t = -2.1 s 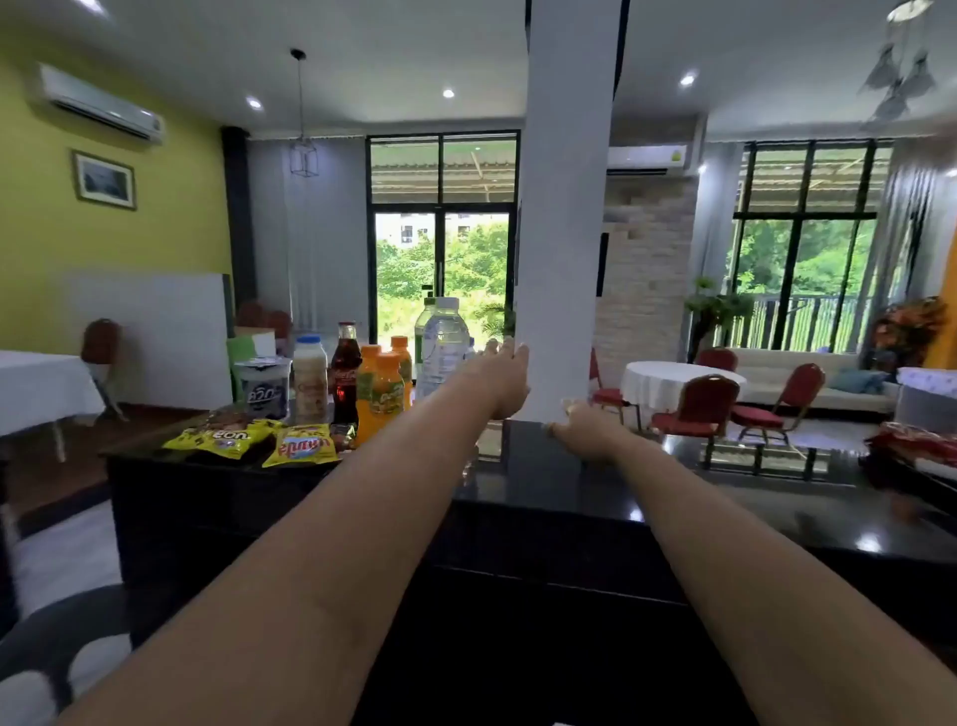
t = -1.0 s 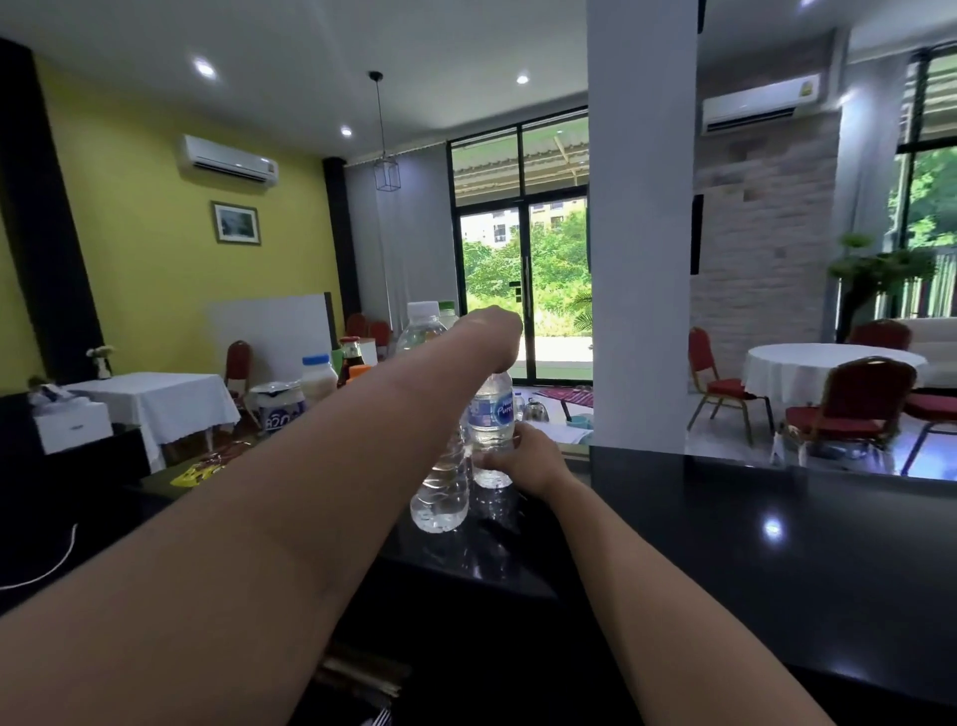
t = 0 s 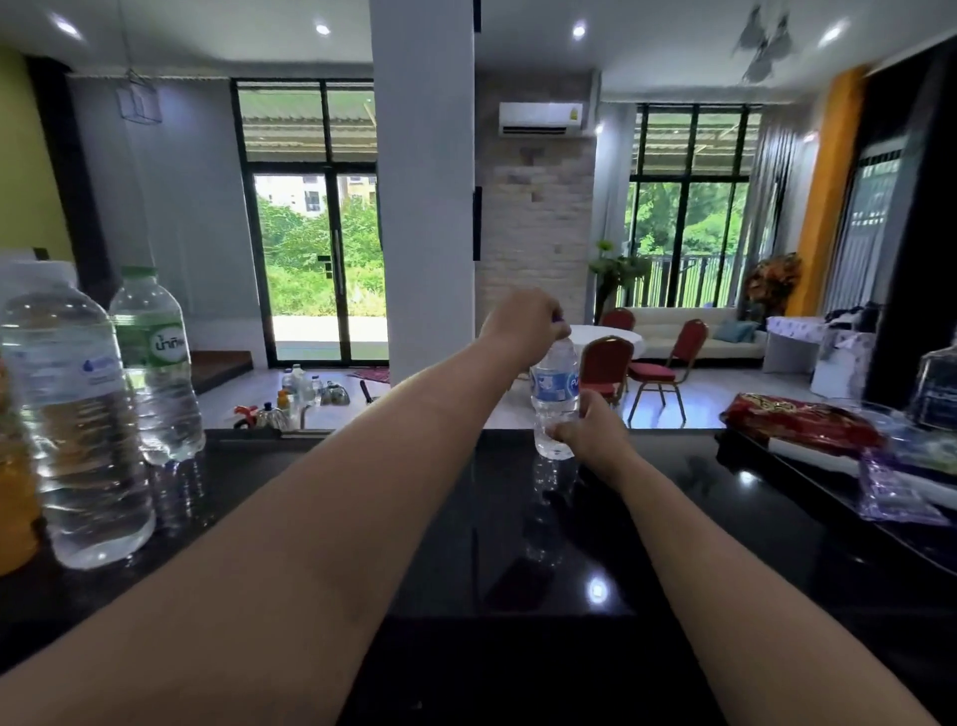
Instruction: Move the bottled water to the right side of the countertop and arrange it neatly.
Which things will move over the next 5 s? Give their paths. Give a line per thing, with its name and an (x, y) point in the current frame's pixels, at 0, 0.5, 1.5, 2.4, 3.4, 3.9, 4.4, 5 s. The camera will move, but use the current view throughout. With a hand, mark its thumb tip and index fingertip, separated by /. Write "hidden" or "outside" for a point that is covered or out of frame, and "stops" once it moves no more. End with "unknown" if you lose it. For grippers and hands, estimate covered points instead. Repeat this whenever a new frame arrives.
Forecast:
tall white-capped water bottle: (72, 419) (72, 419) (72, 419) (156, 413) (452, 384) (504, 368) stops
left hand: (566, 325)/(554, 322) (576, 323)/(567, 316) (120, 275)/(106, 210) (153, 312)/(130, 252) (465, 270)/(459, 274) (511, 266)/(505, 266) (522, 288)/(508, 260) (390, 320)/(372, 267)
right hand: (544, 429)/(558, 407) (566, 436)/(563, 403) (201, 469)/(292, 398) (120, 509)/(203, 441) (442, 447)/(457, 399) (496, 427)/(527, 378) (495, 424)/(531, 378) (428, 423)/(451, 379)

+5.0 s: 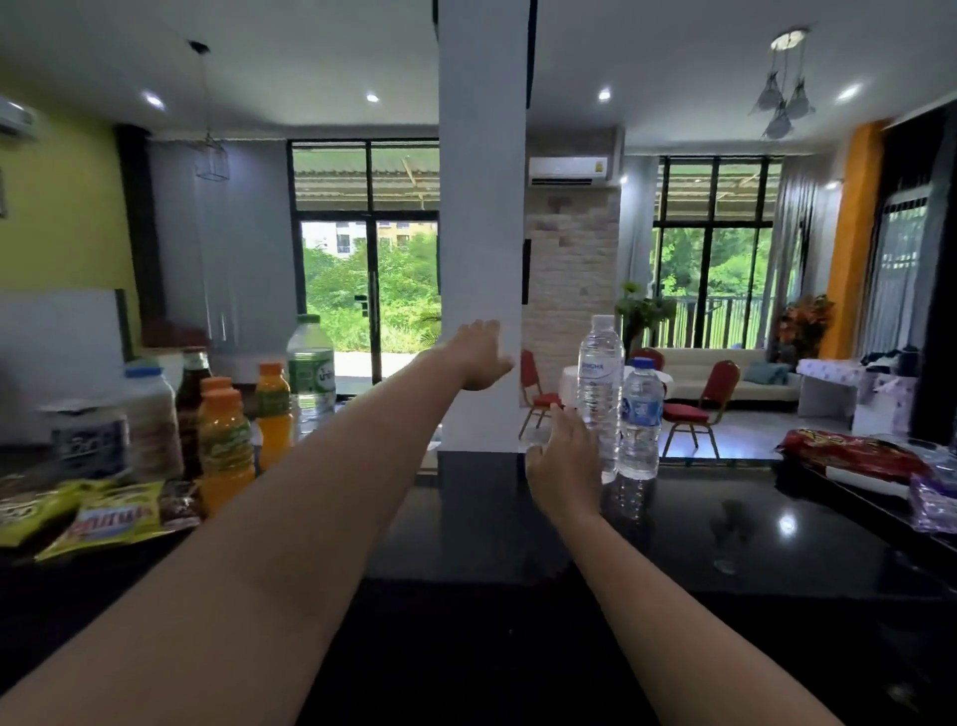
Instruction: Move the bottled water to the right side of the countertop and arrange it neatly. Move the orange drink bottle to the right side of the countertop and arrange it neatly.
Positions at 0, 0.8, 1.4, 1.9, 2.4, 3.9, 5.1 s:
green-label water bottle: (311, 382) (307, 393) (313, 386) (422, 384) (539, 409) (543, 398) (543, 398)
orange drink bottle: (214, 397) (214, 397) (214, 397) (214, 397) (214, 397) (214, 397) (202, 448)
left hand: (513, 359)/(493, 318) (302, 341)/(288, 302) (316, 312)/(303, 295) (425, 298)/(414, 296) (546, 326)/(537, 326) (482, 373)/(472, 336) (217, 396)/(217, 374)
right hand: (540, 442)/(555, 407) (285, 446)/(333, 421) (294, 438)/(329, 415) (408, 443)/(442, 412) (524, 467)/(553, 429) (523, 459)/(540, 427) (208, 427)/(221, 391)

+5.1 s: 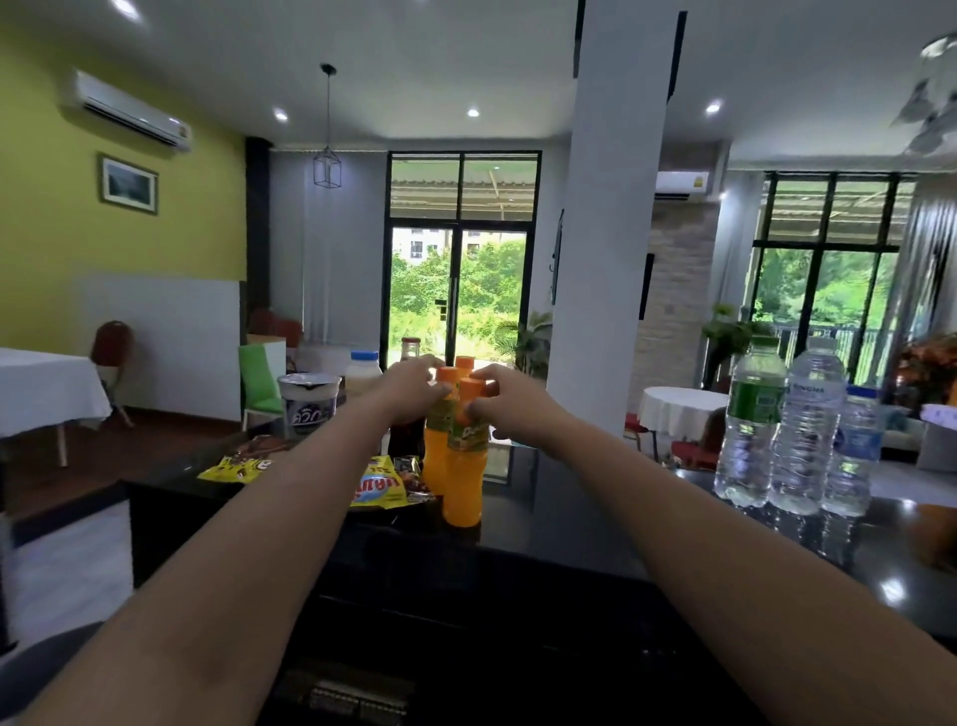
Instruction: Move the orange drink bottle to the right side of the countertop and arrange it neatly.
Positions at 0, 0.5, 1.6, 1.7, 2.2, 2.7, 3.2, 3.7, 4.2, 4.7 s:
orange drink bottle: (467, 454) (471, 455) (703, 445) (704, 445) (701, 441) (709, 442) (706, 437) stops
orange drink bottle: (440, 433) (441, 433) (644, 446) (648, 446) (664, 447) (664, 447) (717, 457) stops
orange drink bottle: (464, 370) (464, 370) (464, 370) (464, 370) (464, 370) (464, 370) (464, 370) (464, 370) (464, 370) (464, 410)
left hand: (449, 387)/(441, 366) (458, 381)/(438, 374) (646, 395)/(637, 385) (651, 395)/(643, 383) (669, 396)/(661, 384) (670, 397)/(666, 383) (726, 406)/(728, 396) (718, 398)/(718, 382) (521, 360)/(514, 342) (477, 366)/(468, 353)
right hand: (466, 413)/(466, 382) (474, 415)/(472, 379) (705, 403)/(699, 386) (705, 402)/(705, 387) (701, 399)/(707, 395) (713, 402)/(716, 384) (693, 485)/(717, 466) (696, 481)/(743, 455) (535, 446)/(569, 411) (446, 433)/(470, 418)

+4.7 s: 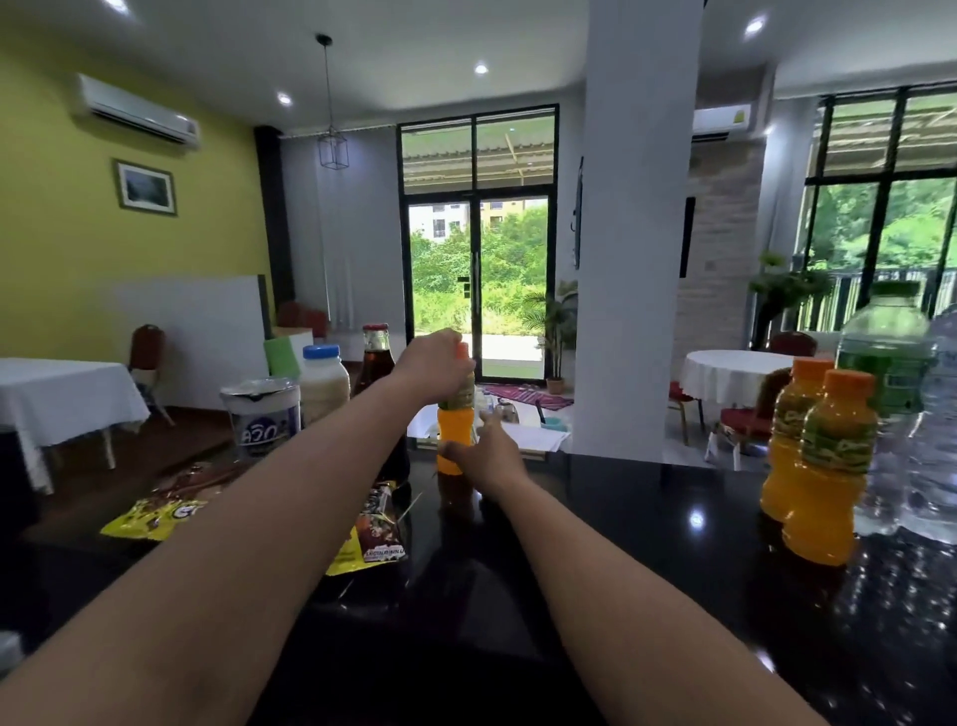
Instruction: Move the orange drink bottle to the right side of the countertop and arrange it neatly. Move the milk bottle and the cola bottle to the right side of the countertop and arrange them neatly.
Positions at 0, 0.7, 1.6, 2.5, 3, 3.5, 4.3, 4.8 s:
orange drink bottle: (456, 412) (601, 417) (897, 510) (893, 511) (878, 501) stops
blue-capped milk bottle: (325, 392) (325, 392) (325, 392) (325, 392) (325, 392) (312, 418) (399, 399) (624, 433)
glass cola bottle: (381, 392) (381, 392) (381, 392) (381, 392) (381, 392) (375, 409) (489, 367) (709, 432)
left hand: (469, 353)/(459, 336) (637, 337)/(597, 316) (930, 429)/(878, 383) (781, 407)/(749, 363) (358, 333)/(373, 293) (322, 355)/(324, 318) (409, 340)/(406, 312) (636, 370)/(624, 344)
right hand: (436, 442)/(469, 418) (571, 453)/(589, 432) (861, 563)/(889, 551) (885, 589)/(943, 514) (498, 410)/(516, 359) (364, 341)/(390, 311) (500, 296)/(515, 270) (701, 359)/(711, 330)

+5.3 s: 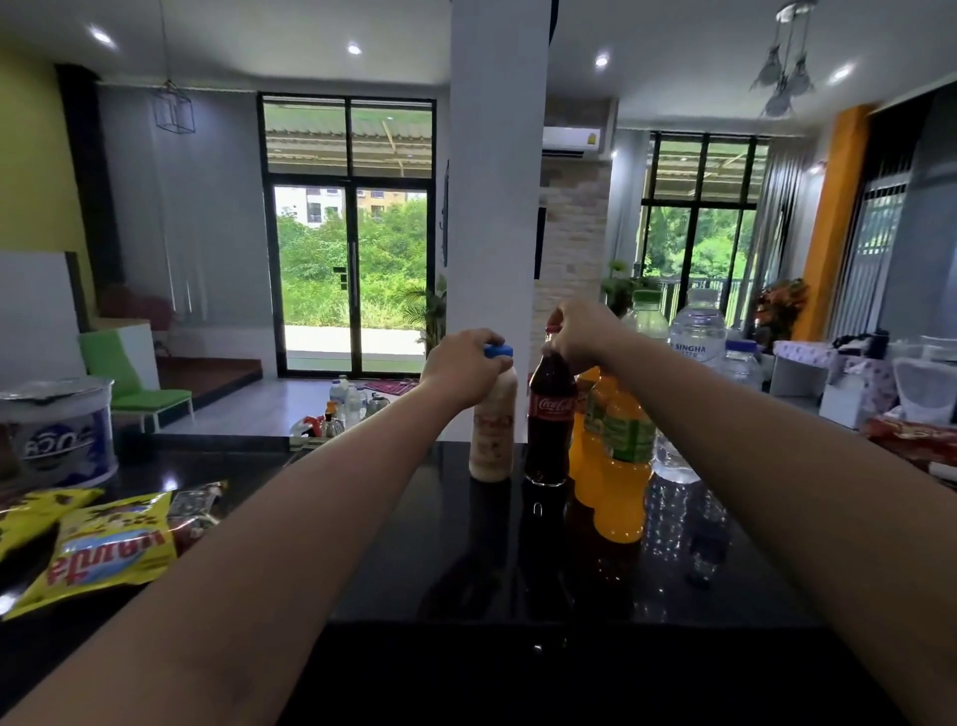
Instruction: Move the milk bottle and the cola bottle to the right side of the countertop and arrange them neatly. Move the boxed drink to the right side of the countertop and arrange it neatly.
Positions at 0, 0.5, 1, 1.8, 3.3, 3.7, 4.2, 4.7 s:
orange drink carton: hidden hidden outside outside outside outside (551, 608) (459, 490)
pink and white drink carton: hidden hidden outside outside outside outside (661, 601) (527, 492)
left hand: (508, 355)/(502, 338) (506, 356)/(503, 346) (505, 422)/(496, 374) outside outside outside (563, 567)/(548, 506) (473, 450)/(469, 431)
right hand: (541, 348)/(549, 333) (546, 331)/(555, 331) (572, 403)/(592, 375) outside outside outside (710, 575)/(643, 483) (551, 449)/(513, 401)

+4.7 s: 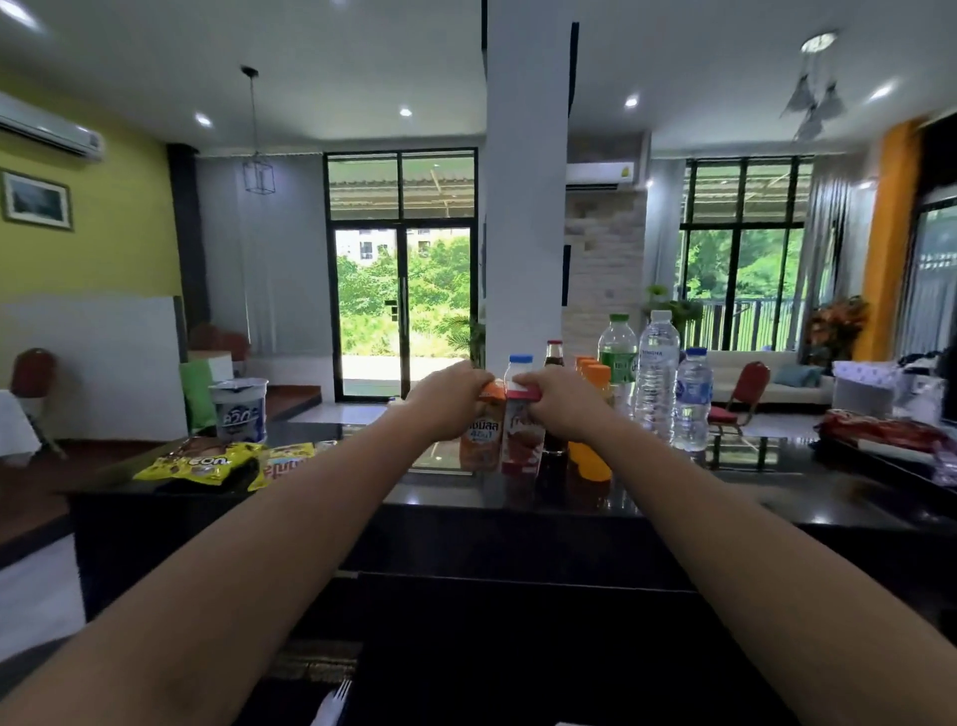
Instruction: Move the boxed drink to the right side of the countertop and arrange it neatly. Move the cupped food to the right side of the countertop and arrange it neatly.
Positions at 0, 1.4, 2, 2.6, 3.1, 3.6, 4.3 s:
orange drink carton: (481, 427) (457, 431) (456, 415) stops
pink and white drink carton: (522, 431) (488, 431) (481, 414) stops
left hand: (489, 403)/(488, 396) (449, 442)/(458, 383) (446, 427)/(458, 376) (444, 427)/(457, 371) (408, 426)/(392, 389) (277, 444)/(247, 403) (210, 415)/(193, 384)
right hand: (533, 404)/(514, 380) (494, 434)/(483, 388) (490, 424)/(480, 372) (491, 420)/(488, 372) (462, 435)/(478, 400) (372, 451)/(385, 414) (252, 402)/(269, 375)

